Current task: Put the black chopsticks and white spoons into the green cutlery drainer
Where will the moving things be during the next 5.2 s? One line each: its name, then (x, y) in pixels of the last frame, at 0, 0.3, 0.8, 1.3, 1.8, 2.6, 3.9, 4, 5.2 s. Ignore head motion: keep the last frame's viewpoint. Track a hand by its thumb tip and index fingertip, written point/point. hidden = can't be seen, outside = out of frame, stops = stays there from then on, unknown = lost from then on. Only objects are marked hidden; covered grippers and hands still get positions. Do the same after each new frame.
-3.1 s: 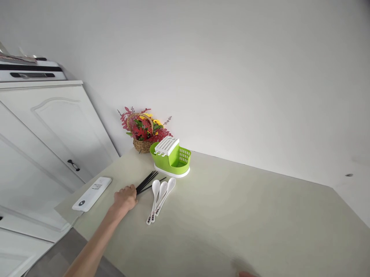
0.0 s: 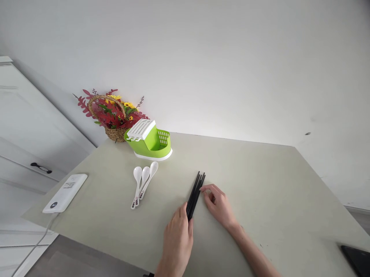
white spoon: (149, 178) (149, 178) (149, 178) (149, 178) (151, 181) (152, 183) (157, 181) (160, 180) (223, 196)
two white spoons: (139, 185) (139, 185) (139, 185) (139, 185) (143, 185) (146, 187) (148, 184) (151, 183) (215, 196)
left hand: (189, 219)/(189, 205) (190, 219)/(191, 213) (171, 203)/(167, 195) (147, 191)/(134, 191) (146, 194)/(142, 197) (147, 198)/(145, 202) (149, 194)/(147, 204) (153, 194)/(151, 203) (215, 211)/(214, 218)
right hand: (206, 193)/(201, 192) (205, 195)/(200, 195) (205, 195)/(201, 198) (205, 196)/(202, 199) (204, 196)/(202, 199) (204, 198)/(201, 201) (205, 195)/(202, 198) (205, 195)/(202, 198) (228, 182)/(223, 175)

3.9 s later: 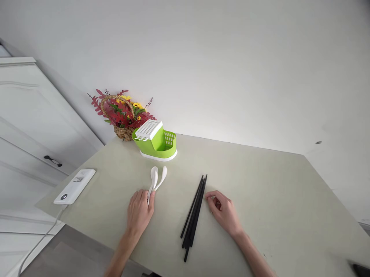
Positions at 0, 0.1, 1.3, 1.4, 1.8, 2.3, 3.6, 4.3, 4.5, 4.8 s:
white spoon: (161, 180) (165, 179) (227, 200) (227, 200) (229, 200) (229, 202) (223, 204) (229, 213) stops
two white spoons: (153, 182) (157, 181) (219, 198) (220, 196) (225, 198) (227, 202) (221, 203) (216, 212) stops
left hand: (154, 193)/(151, 202) (157, 193)/(155, 201) (219, 214)/(217, 221) (217, 212)/(216, 219) (221, 214)/(218, 220) (225, 220)/(223, 224) (224, 227)/(224, 206) (226, 237)/(223, 211) (210, 213)/(208, 189) (154, 130)/(150, 121)
right hand: (209, 197)/(206, 200) (208, 197)/(206, 200) (233, 186)/(228, 179) (232, 186)/(227, 179) (231, 185)/(227, 181) (231, 184)/(225, 181) (223, 188)/(218, 181) (241, 182)/(231, 180) (244, 181)/(233, 179) (251, 181)/(238, 180)

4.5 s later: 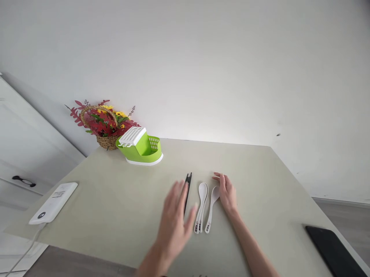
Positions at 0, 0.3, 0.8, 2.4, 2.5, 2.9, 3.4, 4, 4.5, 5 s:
green cutlery drainer: (140, 148) (140, 148) (148, 150) (205, 159) (205, 159) (205, 159) (208, 161) stops
black chopsticks: (187, 192) (187, 192) (187, 192) (187, 192) (187, 192) (187, 192) (172, 204) (159, 201) (145, 191) (152, 174)
left hand: (192, 206)/(188, 184) (137, 138)/(134, 130) (145, 139)/(146, 131) (184, 193)/(178, 194) (184, 194)/(178, 195) (183, 194)/(178, 193) (181, 194)/(178, 194) (165, 195)/(164, 193) (144, 196)/(152, 191) (160, 178)/(162, 179)
right hand: (222, 175)/(214, 175) (227, 174)/(218, 176) (224, 175)/(218, 177) (219, 180)/(222, 169) (218, 180)/(220, 168) (217, 180)/(220, 170) (218, 181)/(222, 173) (236, 189)/(243, 188) (233, 195)/(242, 193) (224, 197)/(226, 193)

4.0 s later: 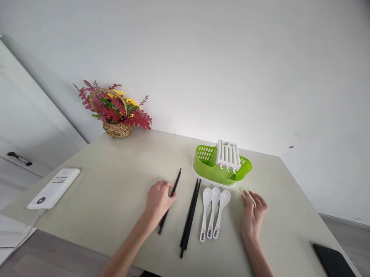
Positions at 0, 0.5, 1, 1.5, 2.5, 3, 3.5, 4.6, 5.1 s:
black chopsticks: (171, 200) (155, 186) (175, 172) (191, 184) (188, 187) (232, 135) (211, 146) stops
left hand: (172, 193)/(172, 191) (150, 191)/(158, 187) (176, 177)/(176, 178) (187, 189)/(189, 187) (183, 198)/(185, 199) (179, 196)/(181, 189) (177, 193)/(179, 197) (189, 211)/(186, 211) (186, 211)/(186, 212)
right hand: (249, 196)/(255, 196) (245, 202)/(253, 201) (241, 205)/(243, 201) (190, 179)/(188, 178) (185, 183)/(185, 188) (245, 121)/(239, 132) (213, 129)/(214, 138) (241, 241)/(236, 237) (238, 239)/(235, 237)

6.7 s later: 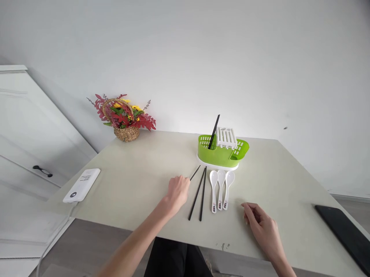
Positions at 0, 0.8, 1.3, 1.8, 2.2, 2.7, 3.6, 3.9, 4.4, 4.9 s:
black chopsticks: (184, 186) (180, 178) (189, 172) (210, 117) (211, 132) stops
black chopsticks: (201, 194) (201, 194) (201, 194) (201, 194) (201, 194) (201, 194) (193, 191) (191, 195) (183, 191) (192, 195)
left hand: (185, 187)/(187, 193) (176, 186)/(178, 186) (184, 185)/(185, 184) (178, 172)/(178, 173) (178, 172)/(179, 178) (179, 171)/(178, 178) (179, 174)/(179, 182) (180, 174)/(179, 182) (173, 166)/(179, 169) (187, 168)/(190, 176)
right hand: (245, 207)/(244, 211) (182, 174)/(182, 166) (183, 157)/(189, 162) (215, 94)/(217, 100) (207, 117)/(210, 121) (205, 141)/(205, 143) (191, 194)/(194, 199) (191, 199)/(190, 202) (180, 188)/(182, 198) (189, 192)/(194, 206)

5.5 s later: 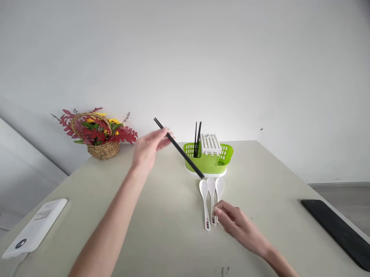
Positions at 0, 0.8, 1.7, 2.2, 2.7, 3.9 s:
black chopsticks: (179, 148) (192, 139) stops
white spoon: (219, 194) (219, 194) (220, 196) (224, 196) (181, 171) (195, 153)
left hand: (171, 131)/(170, 132) (196, 131)/(192, 132) (180, 173)/(180, 177) (186, 184)/(187, 184) (175, 165)/(181, 168) (195, 153)/(198, 151)
right hand: (217, 209)/(220, 223) (243, 206)/(245, 219) (220, 201)/(224, 209) (223, 210)/(231, 224) (224, 216)/(221, 214) (243, 209)/(240, 208)

